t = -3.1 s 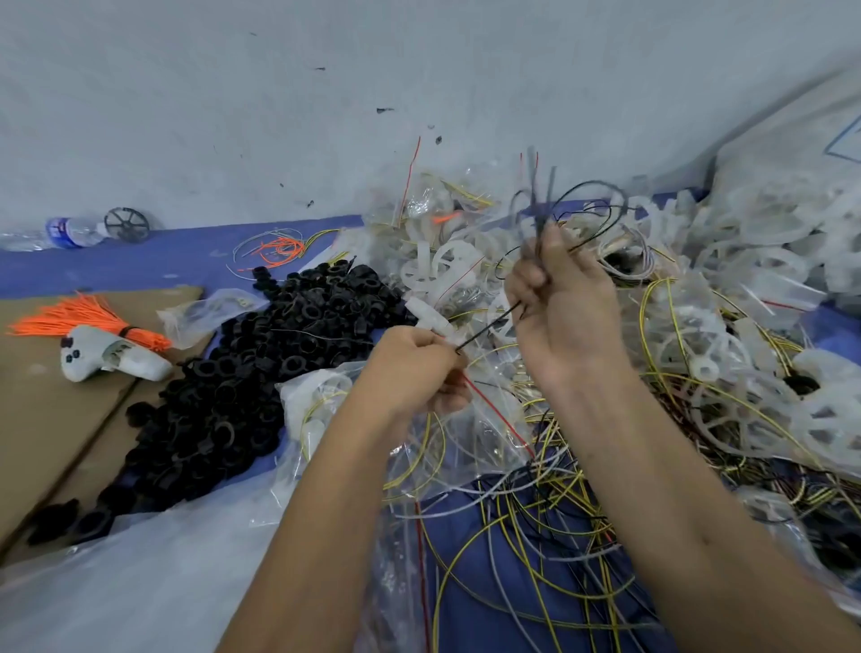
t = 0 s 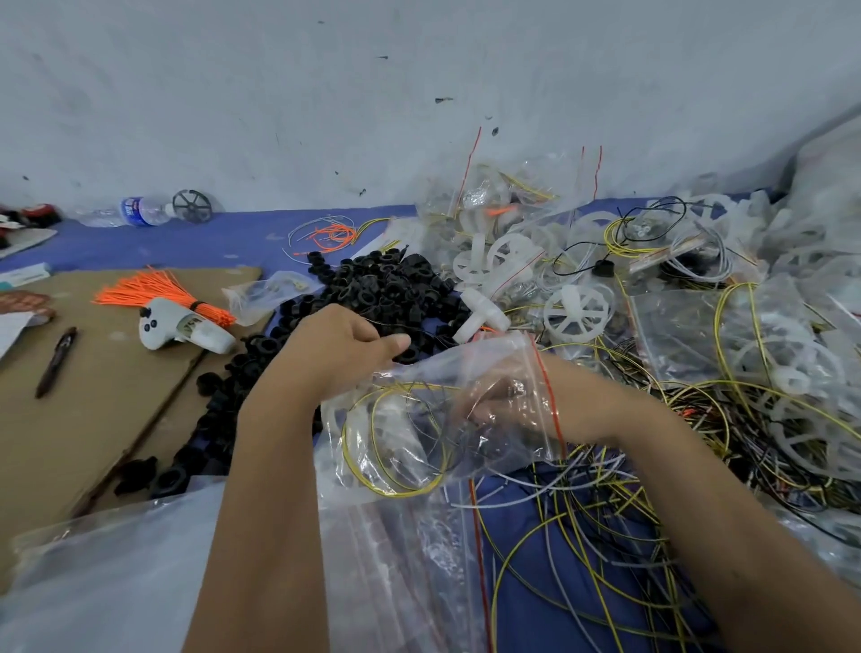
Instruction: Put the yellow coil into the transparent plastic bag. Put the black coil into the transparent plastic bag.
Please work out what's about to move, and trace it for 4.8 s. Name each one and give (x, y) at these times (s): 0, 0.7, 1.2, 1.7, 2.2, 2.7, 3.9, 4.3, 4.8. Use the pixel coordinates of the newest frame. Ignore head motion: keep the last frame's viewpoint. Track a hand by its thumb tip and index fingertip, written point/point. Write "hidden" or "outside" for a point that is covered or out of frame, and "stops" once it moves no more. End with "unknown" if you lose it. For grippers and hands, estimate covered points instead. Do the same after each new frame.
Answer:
clear zip bag with red seal and parts: (437, 417) (441, 421) (426, 430) (418, 426) (418, 426) (418, 426) (435, 410) (424, 418) (418, 421)
black wire coil: (464, 411) (455, 431) (457, 431) (460, 431) (463, 431) hidden (431, 421) (431, 413) hidden
orange wire coil: hidden hidden hidden (493, 338) (493, 338) (493, 338) (493, 338) (462, 350) (462, 357)
left hand: (404, 340)/(379, 376) (411, 337)/(414, 344) (553, 380)/(566, 386) (556, 409)/(533, 411) (581, 382)/(579, 385) (514, 367)/(514, 376) (410, 318)/(414, 332) (387, 290)/(395, 302) (374, 347)/(368, 365)
right hand: (489, 420)/(471, 399) (497, 424)/(475, 420) (656, 363)/(650, 364) (688, 364)/(663, 359) (685, 383)/(653, 379) (569, 339)/(554, 338) (526, 322)/(511, 324) (470, 342)/(479, 341) (482, 365)/(494, 368)

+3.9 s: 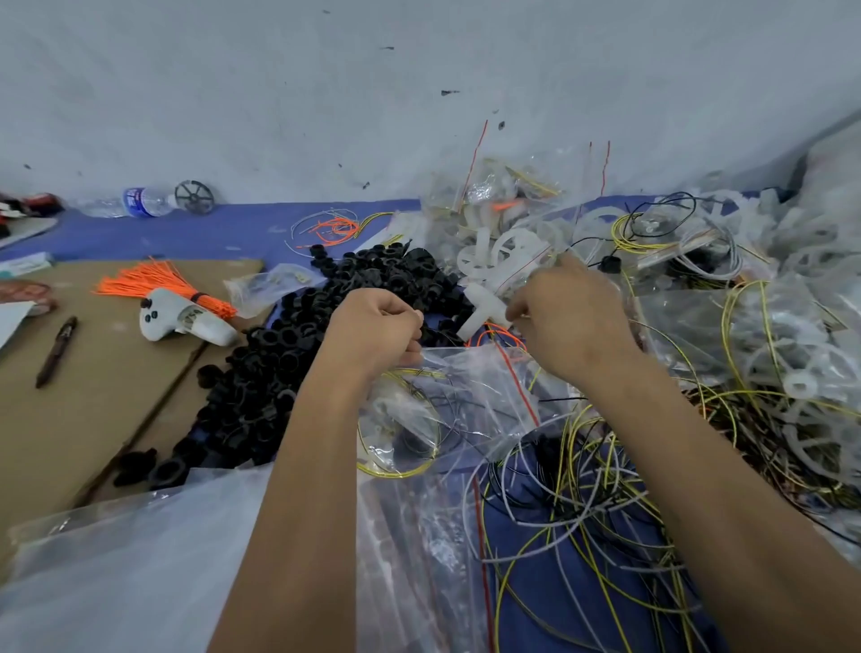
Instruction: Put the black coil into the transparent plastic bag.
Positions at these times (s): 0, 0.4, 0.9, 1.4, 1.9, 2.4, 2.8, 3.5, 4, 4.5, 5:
clear zip bag with red seal and parts: (437, 407) (426, 414) (419, 418) (435, 415) (458, 432) (439, 411) (449, 425) (430, 421) (458, 419) stops
orange wire coil: (498, 334) (466, 346) (467, 353) (559, 285) (570, 265) (597, 297) (651, 243) (622, 292) (591, 332) (645, 305) (557, 351)
short black wire: hidden hidden hidden hidden (525, 221) (554, 266) (572, 203) (538, 270) (529, 309) (403, 292) (385, 275)
left hand: (414, 313)/(418, 327) (391, 284)/(399, 296) (377, 341)/(371, 360) (393, 349)/(363, 356) (418, 444)/(396, 397) (371, 326)/(393, 312) (487, 363)/(481, 358) (434, 354)/(430, 355) (521, 336)/(518, 316) (417, 293)/(419, 303) (492, 338)/(480, 345)
right hand: (532, 318)/(516, 320) (474, 338)/(482, 337) (486, 361)/(498, 364) (571, 269)/(579, 287) (609, 245)/(597, 258) (614, 270)/(603, 292) (667, 218)/(661, 241) (612, 243)/(594, 278) (579, 290)/(570, 324) (654, 270)/(638, 301) (548, 312)/(541, 344)

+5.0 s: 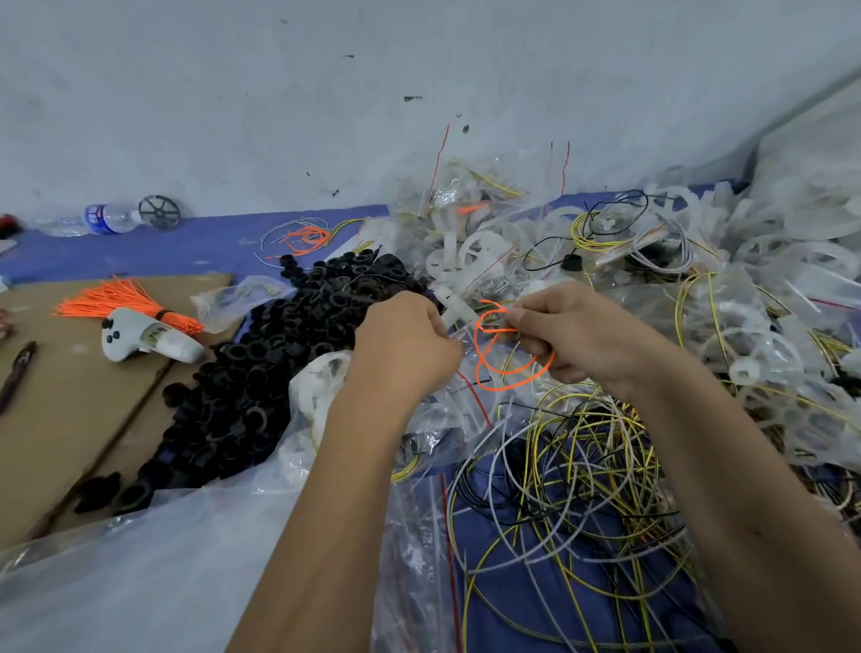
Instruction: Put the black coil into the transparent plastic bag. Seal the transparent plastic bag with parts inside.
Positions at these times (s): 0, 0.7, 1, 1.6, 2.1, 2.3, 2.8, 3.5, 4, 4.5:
clear zip bag with red seal and parts: (424, 424) (380, 437) (348, 446) (378, 302) (396, 406) (403, 377) (458, 424) (467, 411) (462, 416) (460, 417)
black wire coil: hidden hidden hidden hidden (400, 412) (411, 390) (444, 417) (460, 415) stops
orange wire coil: (509, 350) (414, 449) (383, 454) (412, 367) (400, 412) (416, 380) (451, 426) stops
left hand: (455, 340)/(443, 348) (385, 367)/(377, 373) (404, 395)/(393, 397) (330, 200)/(334, 192) (305, 298)/(330, 308) (267, 263)/(360, 290) (398, 324)/(421, 328) (390, 297)/(397, 302) (468, 293)/(468, 296) (462, 309)/(461, 313)
right hand: (507, 312)/(502, 344) (432, 419)/(448, 449) (395, 388)/(408, 415) (540, 176)/(512, 189) (422, 385)/(421, 387) (438, 361)/(431, 361) (487, 302)/(485, 344) (522, 279)/(523, 281) (482, 298)/(477, 295) (478, 302)/(474, 300)

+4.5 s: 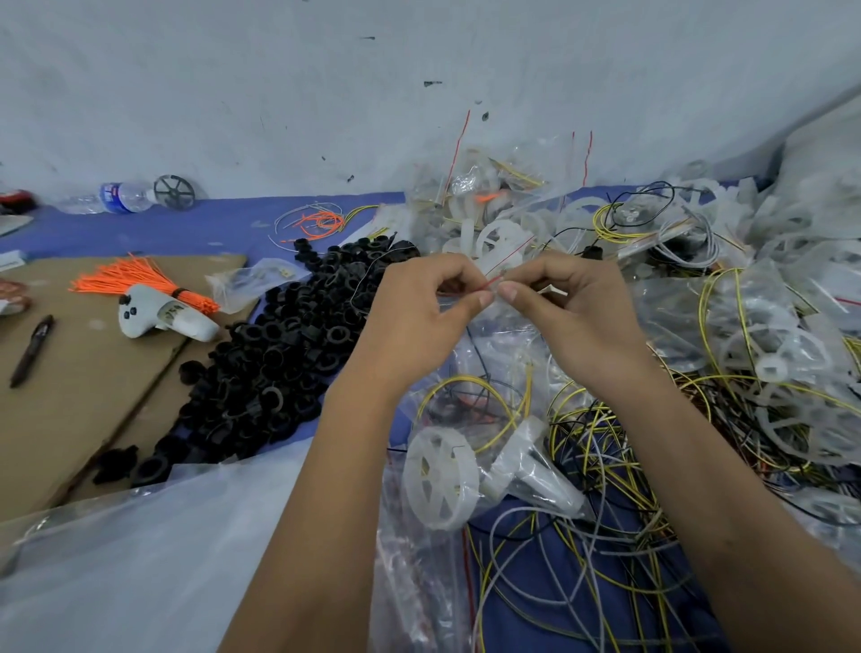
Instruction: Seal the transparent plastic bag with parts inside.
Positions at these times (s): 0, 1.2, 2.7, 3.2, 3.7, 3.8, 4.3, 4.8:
clear zip bag with red seal and parts: (484, 401) (486, 405) (484, 410) (489, 409) (488, 411) (488, 411) (490, 410) (489, 418)
left hand: (483, 295)/(483, 299) (483, 304)/(480, 306) (479, 318)/(478, 317) (458, 318)/(458, 314) (450, 321)/(450, 319) (455, 322)/(452, 318) (447, 317)/(443, 317) (476, 335)/(492, 349)
right hand: (501, 288)/(497, 286) (497, 298)/(490, 295) (483, 317)/(483, 314) (496, 310)/(499, 307) (488, 318)/(492, 318) (482, 316)/(484, 314) (477, 318)/(478, 310) (474, 316)/(479, 317)

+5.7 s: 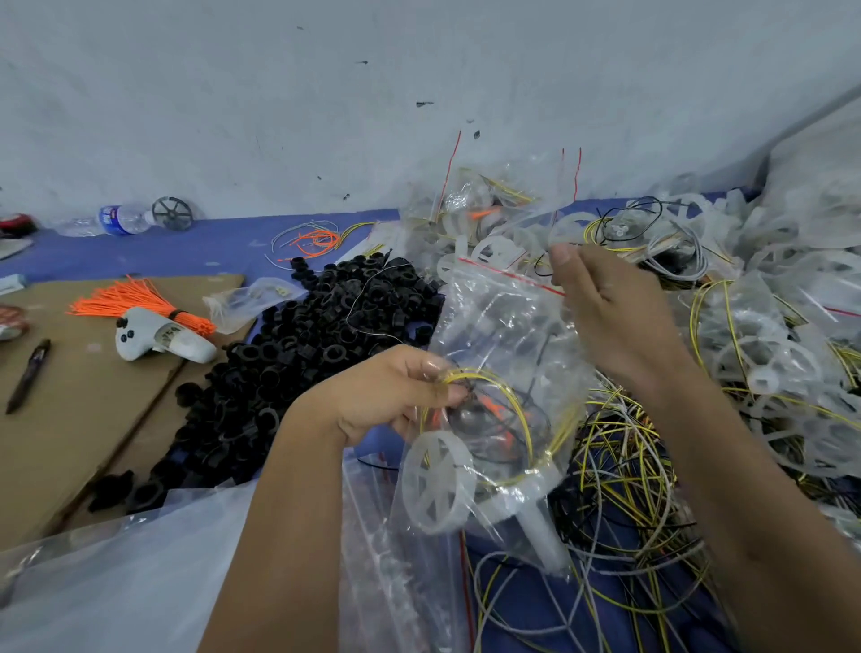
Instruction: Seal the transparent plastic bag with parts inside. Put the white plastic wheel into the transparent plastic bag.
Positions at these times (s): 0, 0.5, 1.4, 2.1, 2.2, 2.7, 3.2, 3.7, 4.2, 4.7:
clear zip bag with red seal and parts: (500, 404) (445, 247) (518, 171) stops
black wire coil: (500, 417) (464, 251) hidden hidden hidden hidden hidden hidden hidden hidden
orange wire coil: (491, 420) (460, 261) hidden hidden hidden hidden hidden hidden hidden hidden
plain clear zip bag: hidden (385, 533) (371, 556) (373, 474) (381, 450) (368, 459) (370, 426) (376, 430) (376, 426) (344, 417)
left hand: (464, 395)/(471, 401) (403, 274)/(426, 287) (300, 213)/(354, 220) (412, 272)/(420, 291) (444, 309)/(440, 329) (438, 373)/(432, 379) (483, 357)/(449, 377) (449, 381)/(456, 396) (435, 363)/(435, 377) (450, 359)/(433, 373)
right hand: (557, 245)/(565, 293) (488, 333)/(491, 297) (339, 479)/(384, 458) (412, 417)/(432, 396) (448, 394)/(469, 385) (449, 381)/(460, 403) (465, 370)/(474, 383) (455, 366)/(470, 386) (476, 366)/(456, 361) (432, 417)/(461, 411)

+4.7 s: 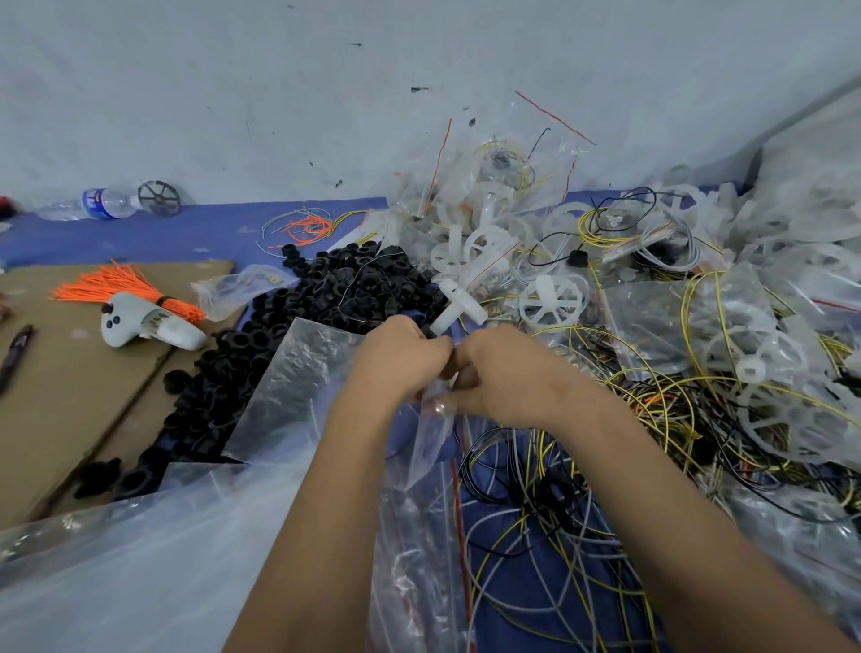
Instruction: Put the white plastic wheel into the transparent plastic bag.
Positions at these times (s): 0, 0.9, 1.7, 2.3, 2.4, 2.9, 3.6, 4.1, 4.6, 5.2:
plain clear zip bag: (336, 404) (365, 382) (366, 382) (328, 356) (341, 369) (346, 401) (358, 408) (359, 412) (357, 411) (361, 401)
white plastic wheel: (552, 299) (552, 299) (521, 306) (497, 254) (448, 295) (421, 371) (295, 420) (298, 421) (295, 423) (298, 414)
white plastic wheel: (460, 303) (460, 303) (460, 303) (460, 303) (460, 303) (460, 303) (460, 303) (460, 303) (460, 303) (476, 289)
left hand: (443, 347)/(426, 361) (417, 346)/(401, 344) (407, 347)/(404, 352) (384, 302)/(382, 292) (391, 298)/(389, 294) (410, 319)/(412, 314) (408, 328)/(413, 327) (406, 341)/(412, 343) (417, 343)/(416, 348) (395, 302)/(393, 305)
right hand: (425, 405)/(453, 399) (482, 321)/(478, 315) (522, 295)/(520, 266) (523, 252)/(526, 243) (475, 289)/(474, 279) (432, 346)/(457, 345) (469, 361)/(465, 339) (604, 329)/(589, 326) (486, 358)/(465, 317) (488, 304)/(487, 256)

